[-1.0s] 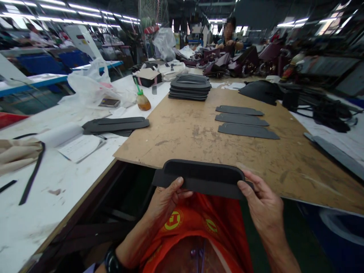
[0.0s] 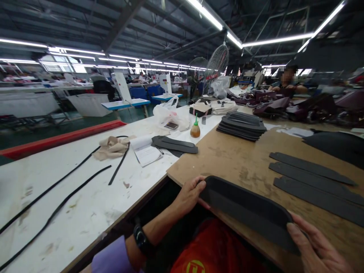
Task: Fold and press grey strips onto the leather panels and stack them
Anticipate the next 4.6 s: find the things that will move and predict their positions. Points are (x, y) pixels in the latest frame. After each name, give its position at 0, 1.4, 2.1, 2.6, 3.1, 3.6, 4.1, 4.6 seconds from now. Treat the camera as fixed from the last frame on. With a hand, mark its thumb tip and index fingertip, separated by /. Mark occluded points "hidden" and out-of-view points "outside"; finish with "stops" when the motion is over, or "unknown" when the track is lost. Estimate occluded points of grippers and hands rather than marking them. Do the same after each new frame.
grey leather panel with attached strip: (246, 211) (178, 141) stops
grey leather panel: (320, 200) (320, 200) (326, 198) (296, 220) (286, 226) (282, 225) (286, 227) (286, 228)
dark grey strip: outside outside outside outside (314, 219) (289, 207) (285, 205) (286, 205)
right hand: (288, 220)/(286, 217) outside outside outside (348, 249)/(329, 239) (313, 226)/(302, 225) (310, 225)/(301, 225) (313, 223)/(307, 220)

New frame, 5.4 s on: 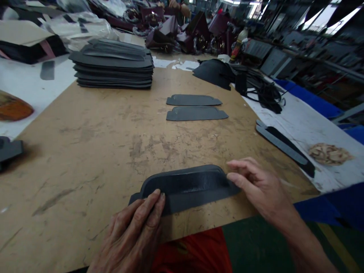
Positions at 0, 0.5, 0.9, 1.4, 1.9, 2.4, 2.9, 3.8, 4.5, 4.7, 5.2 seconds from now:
grey leather panel: (187, 196) (184, 194) (185, 193) (184, 191) (187, 191) (190, 191) (186, 193) (183, 193) (189, 191) (185, 197) (194, 192)
left hand: (160, 247)/(166, 210) (152, 237)/(167, 208) (152, 236)/(168, 204) (154, 232)/(166, 205) unknown
right hand: (230, 172)/(227, 166) (225, 183)/(224, 179) (226, 178)/(228, 181) (222, 172)/(222, 169) (220, 170)/(220, 168) (219, 172)/(222, 168) (220, 172)/(219, 169) (219, 171)/(218, 169) (251, 156)/(246, 149) (199, 204)/(199, 168) (187, 217)/(184, 179)

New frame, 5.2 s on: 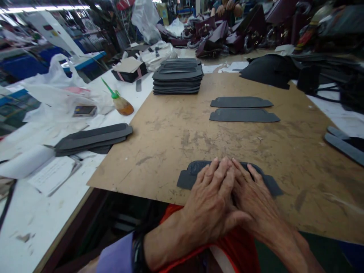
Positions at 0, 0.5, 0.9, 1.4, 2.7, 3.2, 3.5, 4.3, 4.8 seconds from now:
grey leather panel: (229, 179) (224, 179) (223, 186) (213, 219) (179, 254) (118, 164) (100, 137) stops
dark grey strip: (226, 168) (223, 167) (220, 174) (212, 204) (181, 239) (119, 157) (100, 132) stops
grey leather panel: (244, 115) (244, 115) (244, 115) (244, 115) (244, 115) (244, 115) (244, 115) (239, 115) (217, 153)
dark grey strip: (346, 147) (346, 147) (346, 147) (346, 147) (346, 147) (346, 147) outside outside outside
left hand: (245, 220)/(230, 173) (217, 217)/(209, 167) (198, 218)/(196, 178) (169, 209)/(183, 200) (130, 239)/(149, 223) unknown
right hand: (220, 198)/(221, 167) (235, 198)/(242, 164) (260, 206)/(268, 173) (277, 243)/(259, 238) unknown

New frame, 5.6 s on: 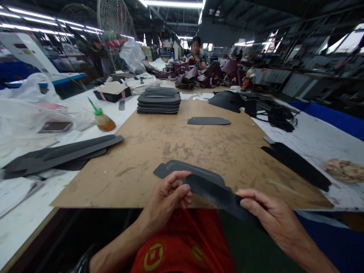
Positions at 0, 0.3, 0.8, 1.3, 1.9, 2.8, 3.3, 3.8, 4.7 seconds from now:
grey leather panel: (188, 173) (196, 180) (191, 184) (189, 182) (190, 183) (193, 183) (193, 182) (194, 182) (196, 183)
dark grey strip: (219, 197) (240, 184) (191, 173) (182, 166) (182, 165) (189, 161) (194, 160) (196, 159) (198, 163)
left hand: (191, 185)/(190, 176) (176, 190)/(183, 180) (175, 202)/(184, 192) (176, 209)/(182, 182) (173, 206)/(183, 184) (171, 202)/(182, 184) (180, 207)/(184, 180) (172, 199)/(185, 182) (172, 197)/(184, 181)
right hand: (239, 202)/(231, 199) (256, 197)/(250, 191) (219, 182)/(216, 181) (211, 175)/(209, 176) (209, 175)/(207, 175) (223, 176)/(224, 170) (224, 178)/(225, 170) (224, 175)/(224, 170) (239, 167)/(240, 164)

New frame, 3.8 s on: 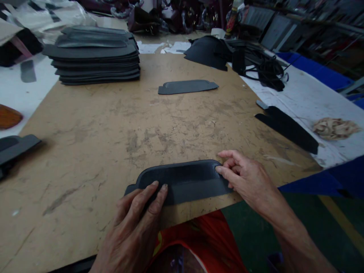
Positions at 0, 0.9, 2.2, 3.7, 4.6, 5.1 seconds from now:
grey leather panel: (181, 187) (184, 187) (184, 190) (183, 187) (172, 246) outside
dark grey strip: (179, 174) (180, 173) (182, 176) (182, 174) (168, 226) (163, 260)
left hand: (152, 220)/(167, 193) (152, 219)/(167, 191) (150, 222)/(164, 198) (172, 237)/(159, 179) outside/(119, 263) outside
right hand: (219, 167)/(217, 158) (238, 155)/(237, 148) (166, 178)/(160, 173) (195, 197)/(201, 151) (234, 231)/(222, 229) (211, 249)/(209, 233)

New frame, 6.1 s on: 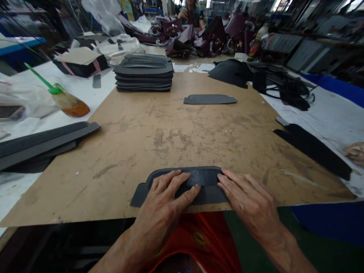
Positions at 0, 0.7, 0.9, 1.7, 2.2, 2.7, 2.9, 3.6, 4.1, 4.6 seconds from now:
grey leather panel: (185, 191) (184, 189) (185, 188) (185, 223) (183, 232) (174, 194) (172, 196) (168, 201) (160, 226) (161, 228)
dark grey strip: (187, 177) (185, 177) (186, 176) (185, 207) (185, 216) (172, 182) (171, 181) (167, 189) (158, 210) (159, 213)
left hand: (181, 199)/(199, 188) (182, 202)/(202, 190) (183, 204)/(201, 191) (172, 241)/(189, 223) (159, 248)/(177, 233) (159, 218)/(164, 190) (175, 232)/(168, 185) (138, 247)/(131, 205) (117, 242)/(118, 239) (110, 241)/(112, 230)
right hand: (223, 187)/(218, 177) (224, 185)/(217, 175) (224, 184)/(218, 175) (247, 232)/(246, 244) (214, 232)/(207, 224) (216, 191)/(222, 168) (169, 223)/(176, 181) (205, 192)/(200, 179) (202, 205)/(198, 191) (202, 204)/(199, 188)

